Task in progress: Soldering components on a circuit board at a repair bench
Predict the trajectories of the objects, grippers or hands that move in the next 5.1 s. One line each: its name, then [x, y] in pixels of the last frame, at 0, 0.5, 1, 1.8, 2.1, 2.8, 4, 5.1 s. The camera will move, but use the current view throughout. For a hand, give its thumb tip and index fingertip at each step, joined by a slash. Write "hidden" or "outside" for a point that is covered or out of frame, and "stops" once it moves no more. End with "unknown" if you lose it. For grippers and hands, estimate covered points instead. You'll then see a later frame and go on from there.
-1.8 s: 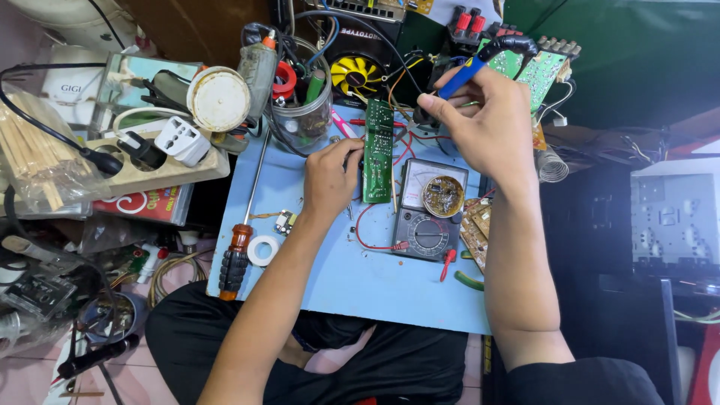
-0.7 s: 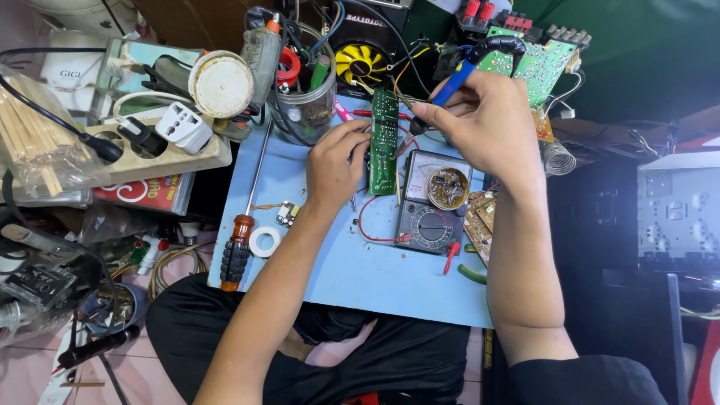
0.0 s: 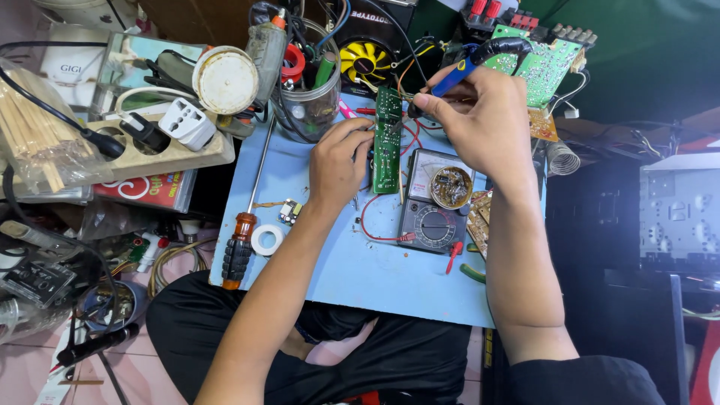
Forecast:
blue soldering iron: [452, 79] [453, 78] [442, 83] [444, 83] [435, 100] [426, 108] [428, 114] [425, 116]
right hand: [419, 99]/[428, 90] [422, 96]/[429, 90] [413, 104]/[422, 98] [415, 102]/[424, 93] [403, 123]/[426, 127] [401, 138]/[411, 123] [407, 143]/[412, 126] [400, 141]/[399, 127]

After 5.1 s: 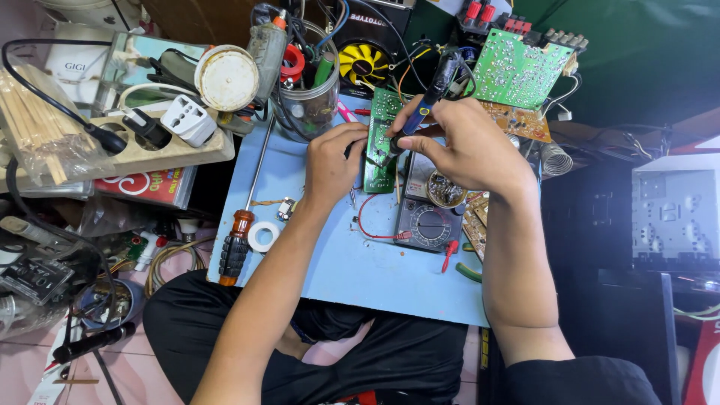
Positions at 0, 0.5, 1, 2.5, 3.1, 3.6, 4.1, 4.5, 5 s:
blue soldering iron: [419, 114] [441, 111] [421, 114] [459, 62] [452, 65] [443, 74] [446, 66] [446, 71] [443, 76]
right hand: [394, 137]/[393, 124] [411, 134]/[408, 124] [400, 139]/[401, 124] [429, 73]/[438, 71] [424, 80]/[432, 74] [422, 90]/[423, 77] [414, 76]/[436, 72] [419, 85]/[427, 78] [426, 93]/[425, 80]

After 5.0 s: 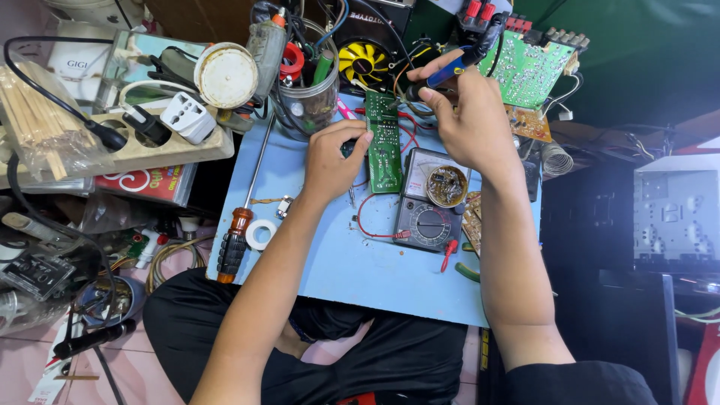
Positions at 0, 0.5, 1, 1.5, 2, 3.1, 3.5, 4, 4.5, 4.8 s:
narrow green circuit board: [384, 142] [383, 143] [383, 143] [383, 143] [384, 143] [387, 144] [386, 145] [390, 146] [386, 157] [383, 158]
blue soldering iron: [443, 73] [440, 76] [443, 73] [451, 66] [464, 59] [453, 65] stops
left hand: [369, 133]/[371, 136] [369, 133]/[371, 136] [369, 134]/[371, 136] [370, 134]/[370, 134] [370, 134]/[370, 138] [373, 137]/[374, 131] [375, 137]/[372, 134] [374, 139]/[377, 139] [361, 128]/[359, 123] [357, 123]/[352, 117]
right hand: [426, 91]/[425, 77] [427, 93]/[421, 81] [424, 88]/[422, 75] [419, 77]/[437, 75] [427, 65]/[447, 76] [422, 73]/[437, 74] [420, 77]/[430, 75] [429, 75]/[439, 72] [427, 79]/[437, 74] [425, 82]/[436, 75]

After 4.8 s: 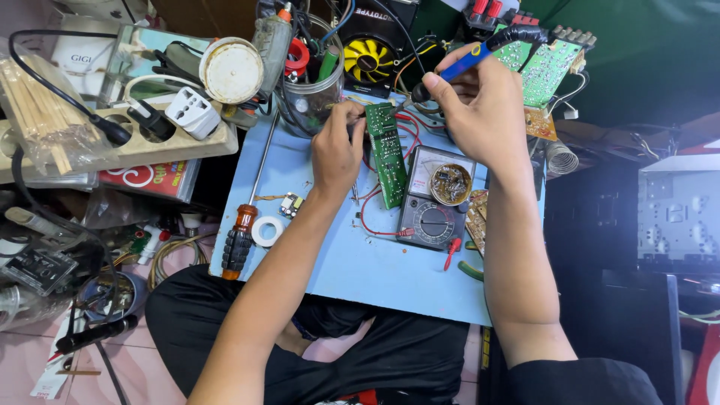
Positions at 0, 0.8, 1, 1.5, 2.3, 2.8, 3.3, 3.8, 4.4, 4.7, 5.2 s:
blue soldering iron: [461, 64] [458, 64] [456, 64] [452, 67] [446, 78] [447, 73] [448, 70] [451, 69] [452, 68] [450, 73] [445, 74]
left hand: [361, 119]/[357, 113] [363, 121]/[364, 110] [362, 123]/[364, 109] [364, 124]/[364, 107] [365, 129]/[366, 103] [363, 130]/[364, 104] [364, 130]/[363, 102] [365, 131]/[369, 104] [367, 131]/[369, 119] [366, 126]/[374, 112] [369, 125]/[370, 113]
right hand: [431, 78]/[442, 71] [429, 78]/[440, 73] [428, 77]/[438, 73] [423, 80]/[434, 73] [421, 93]/[426, 81] [422, 86]/[427, 78] [416, 79]/[451, 111] [418, 77]/[438, 93] [421, 73]/[437, 89] [420, 83]/[431, 84] [419, 85]/[428, 82]

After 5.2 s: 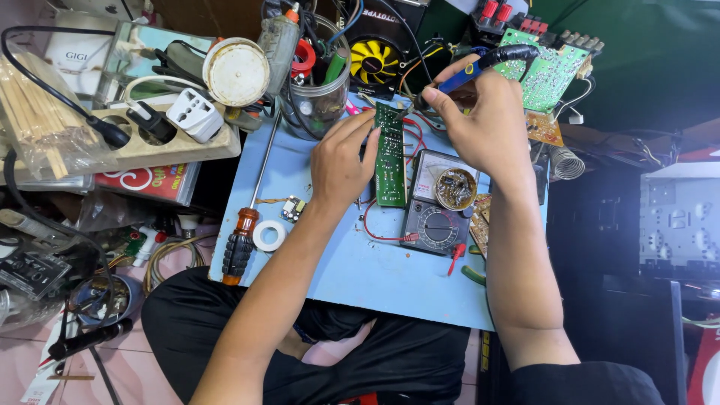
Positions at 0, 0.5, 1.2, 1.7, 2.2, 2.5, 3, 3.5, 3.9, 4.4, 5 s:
blue soldering iron: [457, 80] [463, 76] [444, 82] [457, 78] [458, 77] [460, 76] [464, 74] [469, 73] [468, 73] [470, 77] [483, 72]
left hand: [376, 130]/[377, 117] [368, 131]/[371, 118] [364, 131]/[368, 115] [371, 129]/[376, 118] [373, 129]/[375, 118] [377, 130]/[377, 117] [375, 130]/[379, 118] [374, 130]/[382, 114] [374, 136]/[387, 119] [371, 140]/[390, 125] [382, 154]/[391, 146]
right hand: [429, 90]/[439, 87] [434, 84]/[443, 84] [415, 89]/[426, 92] [426, 86]/[436, 88] [427, 86]/[439, 87] [430, 85]/[441, 88] [435, 85]/[444, 86] [439, 83]/[448, 84] [438, 83]/[449, 84] [439, 89]/[447, 86] [454, 83]/[462, 80]

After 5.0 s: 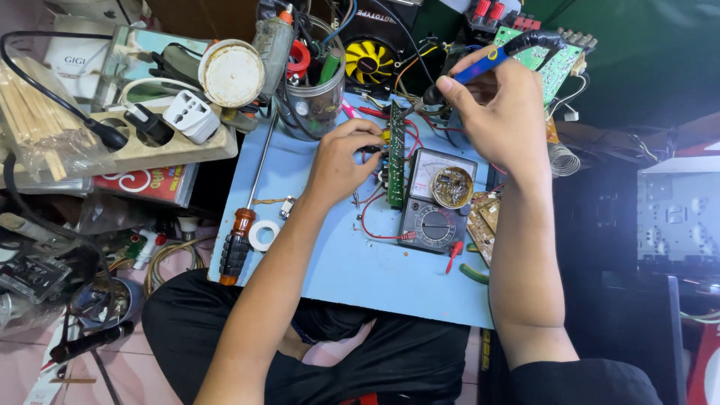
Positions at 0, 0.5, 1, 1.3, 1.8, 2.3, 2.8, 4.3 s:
blue soldering iron: [475, 70] [469, 70] [464, 74] [471, 69] [468, 71] [465, 71] [457, 62] [459, 60]
right hand: [447, 80]/[454, 77] [438, 84]/[448, 81] [434, 88]/[444, 82] [441, 83]/[449, 79] [439, 85]/[446, 83] [436, 83]/[443, 79] [427, 83]/[440, 65] [427, 77]/[444, 71]

